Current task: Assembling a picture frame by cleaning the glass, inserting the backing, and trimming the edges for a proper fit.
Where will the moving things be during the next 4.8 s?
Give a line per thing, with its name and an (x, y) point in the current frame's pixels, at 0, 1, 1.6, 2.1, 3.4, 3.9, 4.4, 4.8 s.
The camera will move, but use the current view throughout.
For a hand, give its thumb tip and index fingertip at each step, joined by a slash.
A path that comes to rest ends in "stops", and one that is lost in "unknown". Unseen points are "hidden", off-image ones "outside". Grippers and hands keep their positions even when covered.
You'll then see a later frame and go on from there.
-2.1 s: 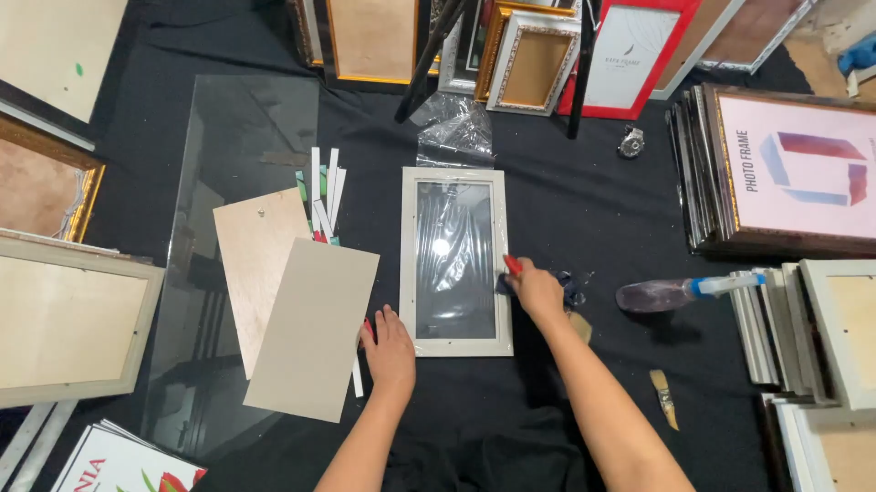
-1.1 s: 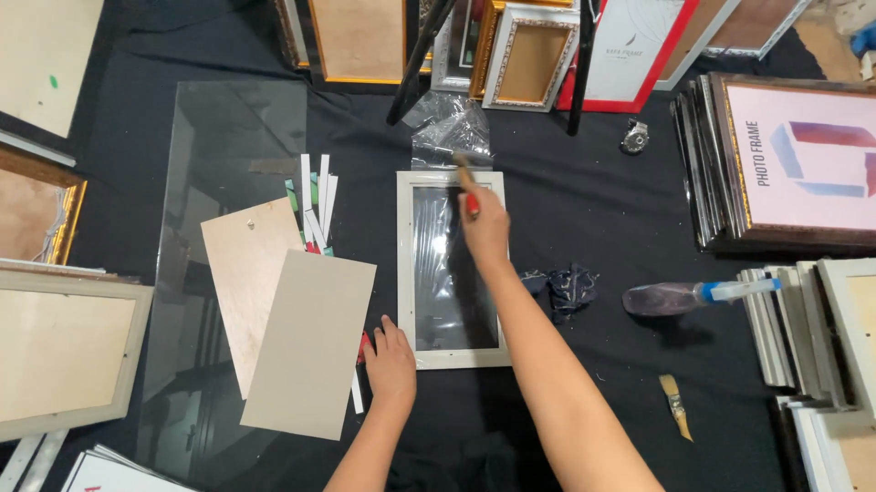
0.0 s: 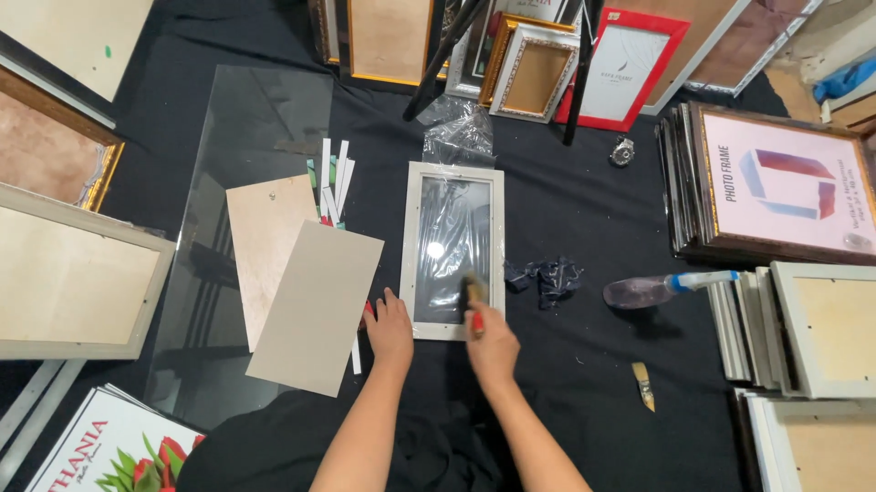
wide paintbrush with red-tipped handle: (474, 303) (471, 307) (562, 288) (567, 294) (569, 303) stops
tulip-print card with grey back: (316, 307) (322, 308) (346, 293) (337, 261) (455, 249) stops
left hand: (400, 323)/(394, 300) (326, 340)/(260, 323) (306, 321)/(296, 314) (311, 308)/(299, 303) (412, 319)/(397, 292) (413, 323)/(411, 291) (422, 325)/(409, 294) (425, 326)/(413, 295)
right hand: (470, 315)/(471, 306) (466, 327)/(465, 316) (538, 311)/(545, 298) (543, 296)/(538, 279) (487, 307)/(498, 296) (478, 308)/(499, 280) (487, 300)/(495, 279) (491, 299)/(495, 281)

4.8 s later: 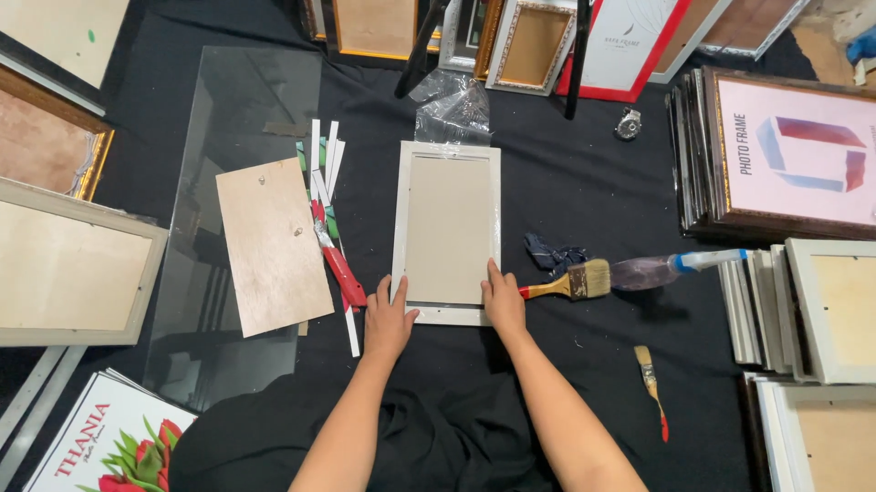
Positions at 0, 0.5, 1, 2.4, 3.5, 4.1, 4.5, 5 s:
tulip-print card with grey back: (448, 230) (448, 229) (449, 228) (278, 223) (296, 173) (259, 228) (244, 179) (202, 142)
plywood backing board with metal hangers: (274, 246) (274, 246) (274, 246) (196, 270) (4, 229) (163, 251) (81, 228) outside
left hand: (416, 310)/(404, 279) (415, 312)/(413, 284) (417, 312)/(412, 282) (257, 325)/(198, 308) (128, 312)/(110, 319) (184, 303)/(162, 300) (143, 303)/(121, 302) (99, 318)/(80, 325)
right hand: (485, 282)/(491, 263) (484, 282)/(489, 260) (482, 274)/(491, 258) (329, 263)/(337, 243) (327, 206)/(329, 208) (285, 271)/(296, 265) (301, 215)/(298, 209) (292, 208)/(281, 206)

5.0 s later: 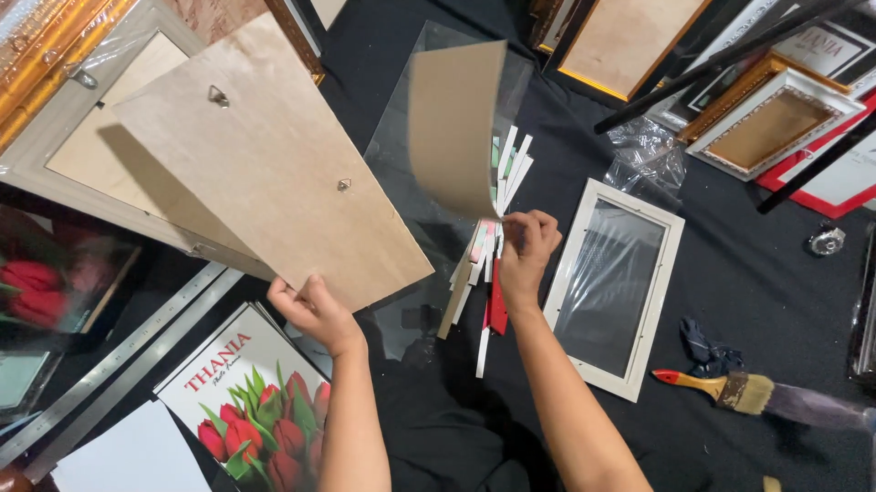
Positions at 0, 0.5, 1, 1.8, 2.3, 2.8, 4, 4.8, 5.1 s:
tulip-print card with grey back: (456, 133) (447, 222) (439, 302) (451, 235) (450, 225) (447, 220) stops
plywood backing board with metal hangers: (274, 171) (343, 195) (393, 236) (403, 228) stops
left hand: (313, 275)/(291, 274) (314, 283)/(293, 271) (359, 280)/(346, 274) (376, 272)/(362, 263) (416, 295)/(385, 245) (416, 298)/(389, 250) stops
right hand: (508, 224)/(506, 221) (477, 236)/(476, 228) (451, 301)/(462, 280) (441, 294)/(453, 278) (452, 276)/(453, 256) (449, 263)/(445, 244) stops

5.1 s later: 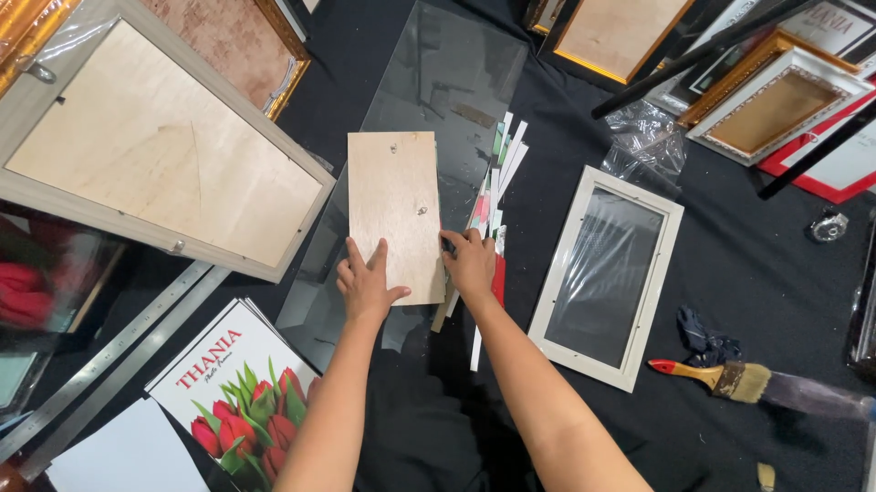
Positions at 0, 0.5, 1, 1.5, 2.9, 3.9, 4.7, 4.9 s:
red utility knife: (500, 273) (500, 273) (500, 273) (500, 273) (489, 288) (436, 158) (437, 209) (446, 205)
left hand: (409, 290)/(382, 243) (408, 290)/(383, 243) (408, 291)/(382, 242) (410, 281)/(403, 224) (405, 282)/(410, 214) (400, 279)/(406, 216) (406, 272)/(410, 212) (408, 270)/(410, 209)
right hand: (446, 256)/(445, 238) (447, 255)/(445, 238) (446, 255)/(444, 239) (445, 256)/(444, 240) (486, 257)/(504, 246) (437, 172)/(441, 172) (437, 227)/(442, 220) (447, 219)/(452, 218)

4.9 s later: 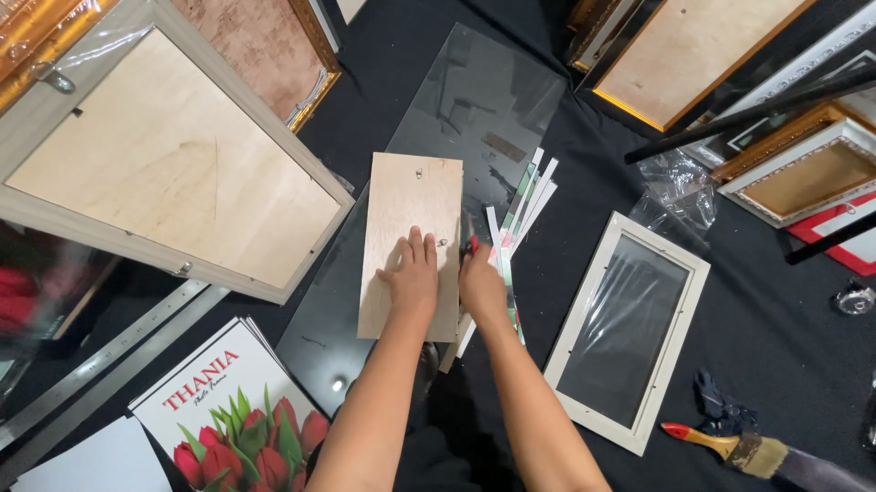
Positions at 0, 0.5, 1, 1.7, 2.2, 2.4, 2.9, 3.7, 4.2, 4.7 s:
red utility knife: (472, 245) (464, 194) (480, 223) (463, 277) (464, 191) (462, 244) (470, 196) (489, 204) (486, 197) (461, 211)
right hand: (469, 256)/(474, 254) (461, 206)/(465, 210) (471, 235)/(477, 236) (465, 291)/(466, 293) (459, 201)/(464, 207) (460, 256)/(462, 257) (467, 201)/(470, 208) (464, 221)/(490, 206) (472, 213)/(487, 203) (462, 226)/(463, 226)

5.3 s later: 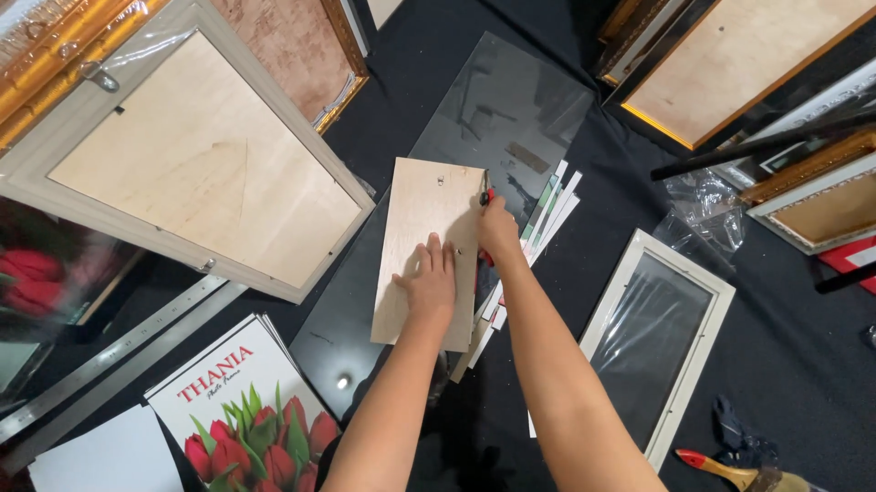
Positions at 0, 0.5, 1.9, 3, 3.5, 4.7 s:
red utility knife: (487, 200) (500, 212) (513, 227) (484, 283) (477, 334) (477, 384)
left hand: (438, 315)/(447, 247) (436, 316)/(447, 248) (432, 315)/(447, 248) (428, 340)/(454, 286) stops
right hand: (486, 210)/(490, 213) (494, 224)/(497, 227) (498, 240)/(512, 231) (479, 293)/(483, 290) (474, 353)/(477, 351) (474, 402)/(477, 406)

